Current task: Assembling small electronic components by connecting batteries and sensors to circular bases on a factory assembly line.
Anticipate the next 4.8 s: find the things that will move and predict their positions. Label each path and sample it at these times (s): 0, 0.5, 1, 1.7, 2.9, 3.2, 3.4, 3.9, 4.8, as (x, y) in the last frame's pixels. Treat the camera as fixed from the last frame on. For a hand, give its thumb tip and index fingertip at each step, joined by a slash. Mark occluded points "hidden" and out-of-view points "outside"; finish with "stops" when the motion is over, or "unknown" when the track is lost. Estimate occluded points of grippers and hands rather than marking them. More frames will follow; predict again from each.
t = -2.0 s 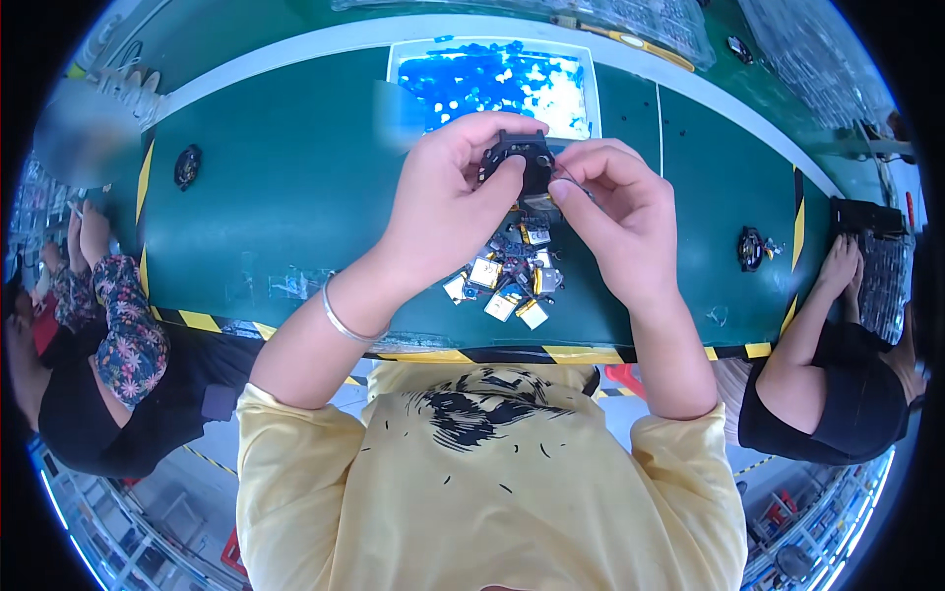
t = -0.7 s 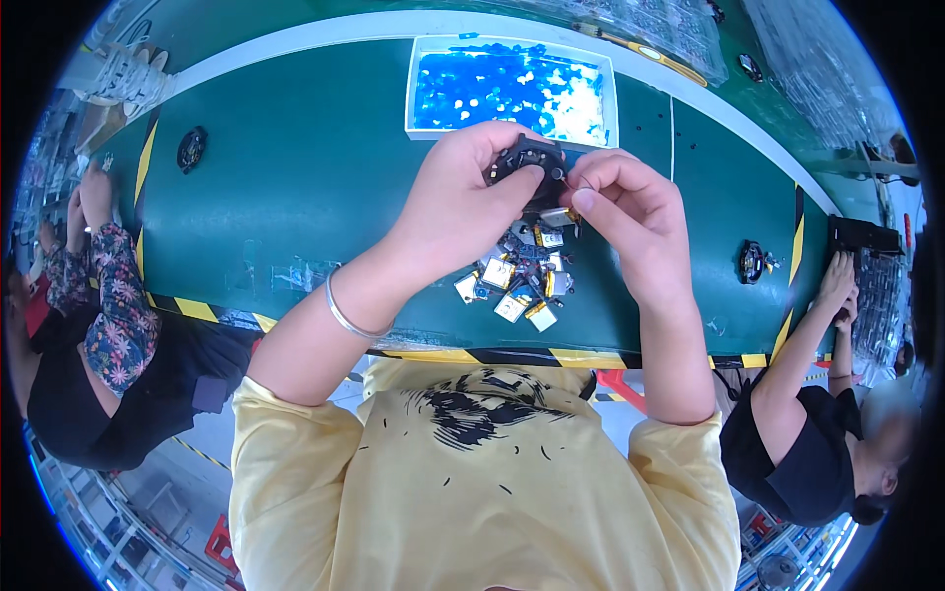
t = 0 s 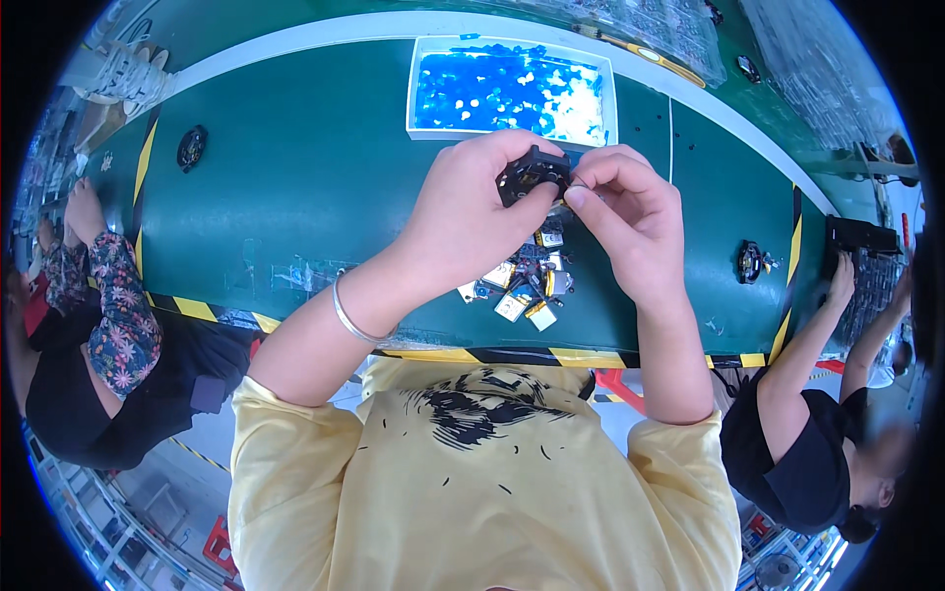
round black watch case: (533, 174) (531, 170) (524, 171) (531, 170) (524, 206) (526, 210) (521, 211) (522, 208) (542, 193)
small circuit board with wired battery: (563, 205) (567, 203) (552, 209) (578, 191) (541, 145) (536, 147) (539, 144) (531, 143) (586, 152)
left hand: (542, 185)/(555, 165) (541, 182)/(555, 162) (548, 162)/(555, 159) (535, 154)/(556, 147) (553, 167)/(558, 174) (555, 169)/(561, 169) (557, 173)/(565, 172) (551, 165)/(554, 164) (553, 198)/(574, 160)
right hand: (569, 196)/(576, 188) (574, 180)/(574, 184) (553, 195)/(566, 191) (581, 190)/(590, 169) (579, 196)/(584, 188) (576, 196)/(578, 187) (590, 184)/(593, 175) (564, 198)/(573, 181) (572, 188)/(578, 178)

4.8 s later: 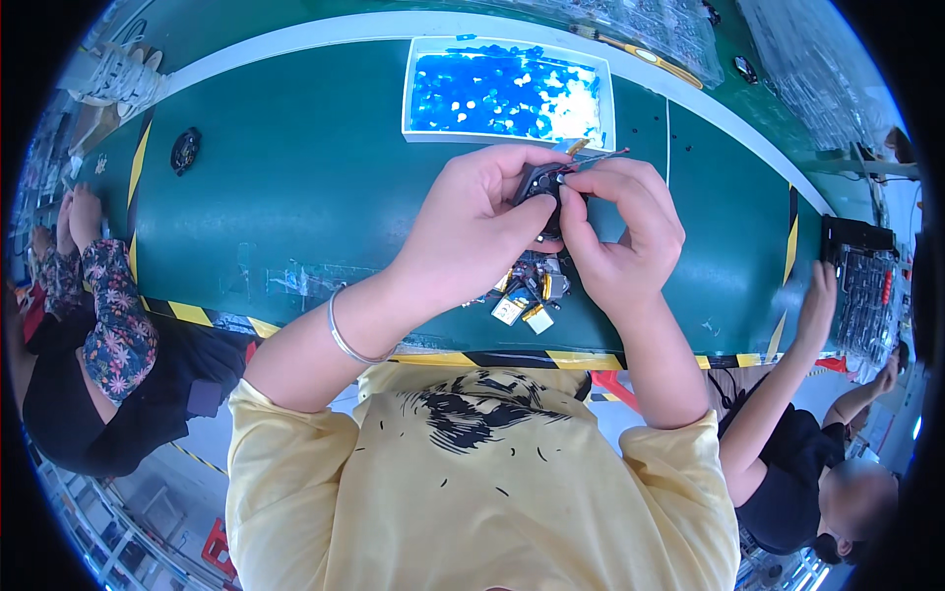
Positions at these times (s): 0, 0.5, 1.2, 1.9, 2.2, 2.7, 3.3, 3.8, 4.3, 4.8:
round black watch case: (540, 195) (525, 189) (657, 213) (773, 249) stops
small circuit board with wired battery: (585, 154) (558, 137) (682, 181) (787, 240) stops
round black watch case: (185, 149) (185, 149) (185, 149) (185, 149) (185, 149) (185, 149) (185, 149) (185, 149) (241, 103) (325, 53)
small circuit board with wired battery: hidden hidden (543, 232) (566, 197) (551, 201) (558, 198) (561, 190) (538, 180) (580, 202) (620, 199)
left hand: (552, 200)/(573, 162) (548, 165)/(561, 159) (532, 222)/(550, 215) (553, 191)/(555, 179) (548, 203)/(554, 193) (562, 204)/(561, 200) (559, 203)/(556, 201) (535, 153)/(555, 163) (195, 89)/(178, 91) (341, 50)/(322, 30)
right hand: (570, 190)/(577, 181) (608, 176)/(610, 144) (715, 170)/(729, 155) (593, 198)/(579, 163) (581, 215)/(574, 181) (566, 192)/(564, 173) (574, 194)/(583, 186) (558, 188)/(575, 153) (588, 195)/(592, 186) (597, 196)/(605, 189)

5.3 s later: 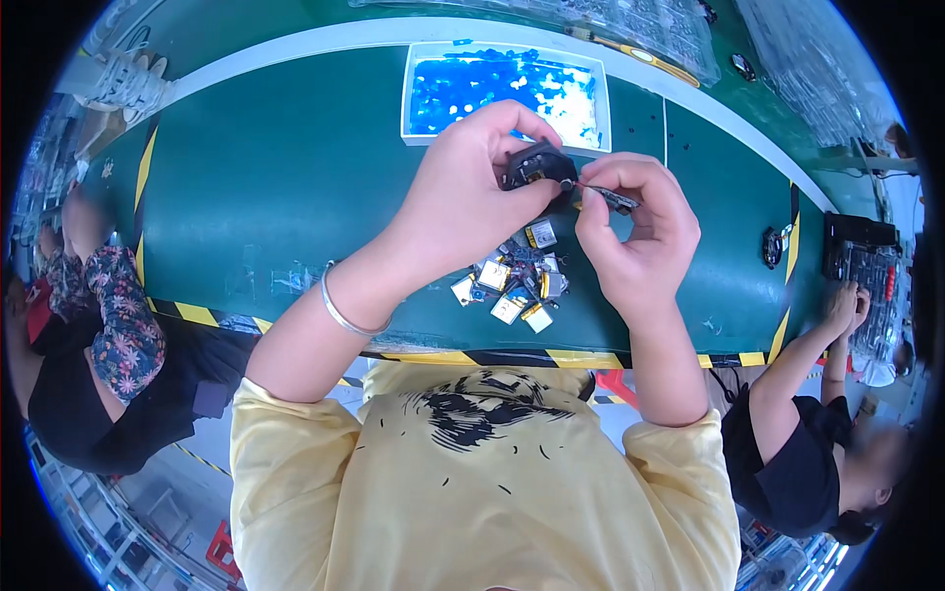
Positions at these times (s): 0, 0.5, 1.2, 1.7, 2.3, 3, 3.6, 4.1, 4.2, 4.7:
round black watch case: (539, 171) (550, 180) (550, 179) (527, 170) (528, 171) (527, 190) (520, 185) (511, 196) (519, 193) (517, 177)
small circuit board with wired battery: (608, 198) (612, 200) (602, 196) (580, 183) (593, 168) (545, 133) (541, 128) (532, 136) (539, 133) (570, 120)
left hand: (547, 188)/(551, 150) (565, 190)/(577, 162) (563, 183)/(573, 157) (545, 155)/(557, 153) (547, 164)/(567, 149) (558, 146)/(562, 153) (562, 150)/(560, 151) (554, 147)/(558, 159) (560, 145)/(564, 161) (532, 141)/(568, 145)
right hand: (587, 193)/(599, 181) (586, 189)/(599, 182) (581, 190)/(593, 182) (569, 190)/(577, 165) (603, 173)/(593, 153) (575, 177)/(577, 163) (585, 188)/(577, 180) (559, 186)/(565, 167) (570, 181)/(576, 165) (589, 180)/(596, 156)

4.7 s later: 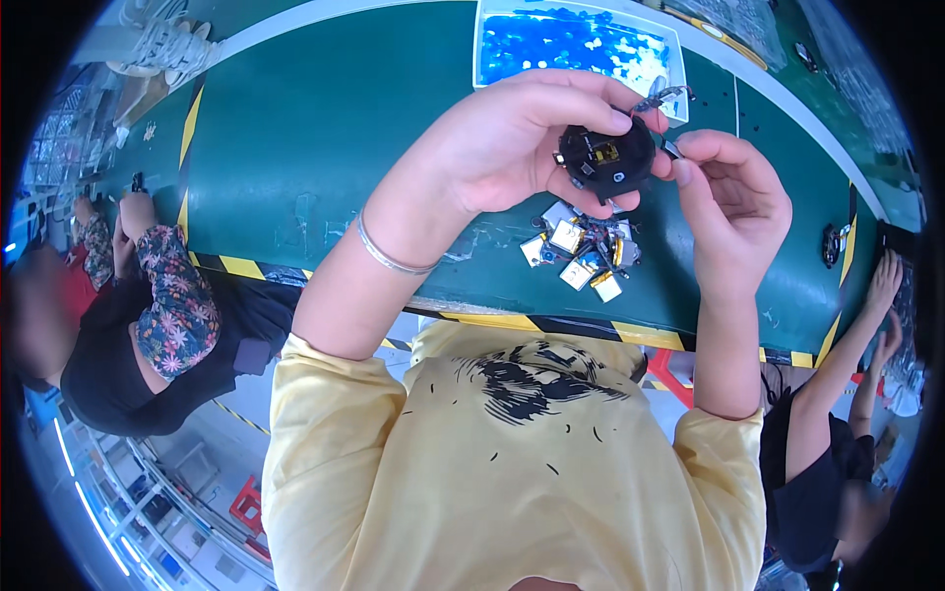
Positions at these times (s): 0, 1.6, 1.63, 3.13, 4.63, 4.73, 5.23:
round black watch case: (607, 155) (666, 156) (667, 157) (641, 192) (654, 217) (669, 216) (846, 260)
small circuit board with wired battery: (660, 100) (677, 145) (677, 146) (691, 158) (702, 197) (714, 199) (858, 269)
left hand: (624, 120)/(655, 124) (658, 168)/(662, 138) (657, 166)/(662, 137) (649, 182)/(666, 150) (659, 184)/(666, 171) (671, 198)/(672, 176) (602, 239)/(610, 217)
right hand: (674, 164)/(682, 140) (697, 177)/(709, 161) (696, 177)/(708, 160) (669, 186)/(680, 177) (674, 175)/(682, 155) (701, 180)/(707, 167) (735, 185)/(741, 169)

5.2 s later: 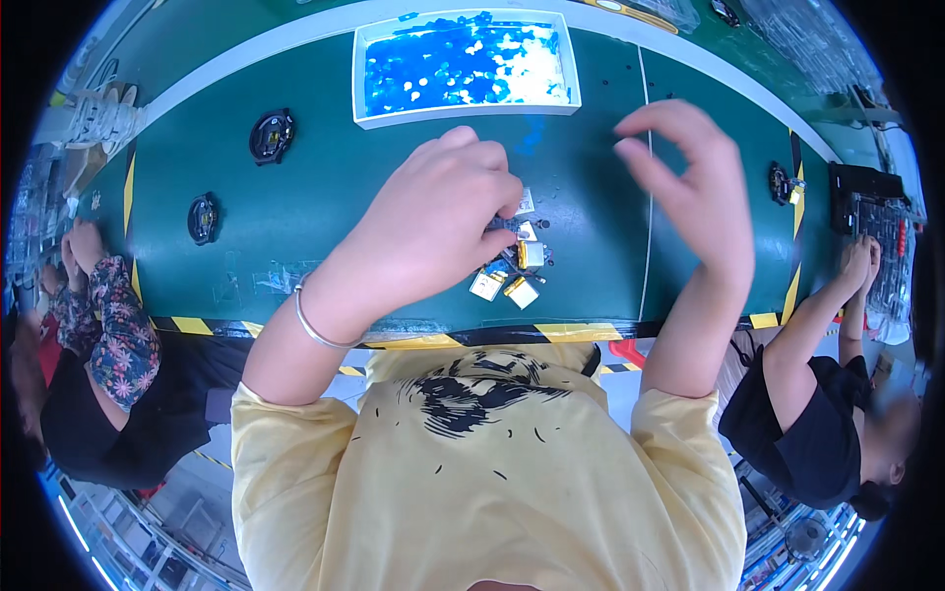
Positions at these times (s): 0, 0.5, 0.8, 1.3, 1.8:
small circuit board with wired battery: (512, 226) (519, 162) (470, 149) (470, 137) (471, 148)
small circuit board with wired battery: hidden (506, 192) (470, 185) (521, 200) (534, 223)
left hand: (498, 236)/(500, 210) (500, 158)/(505, 152) (471, 120)/(477, 121) (469, 104)/(476, 111) (476, 106)/(489, 126)
right hand: (632, 146)/(636, 129) (485, 223)/(491, 98) (531, 210)/(524, 198) (525, 225)/(503, 208) (552, 168)/(544, 117)

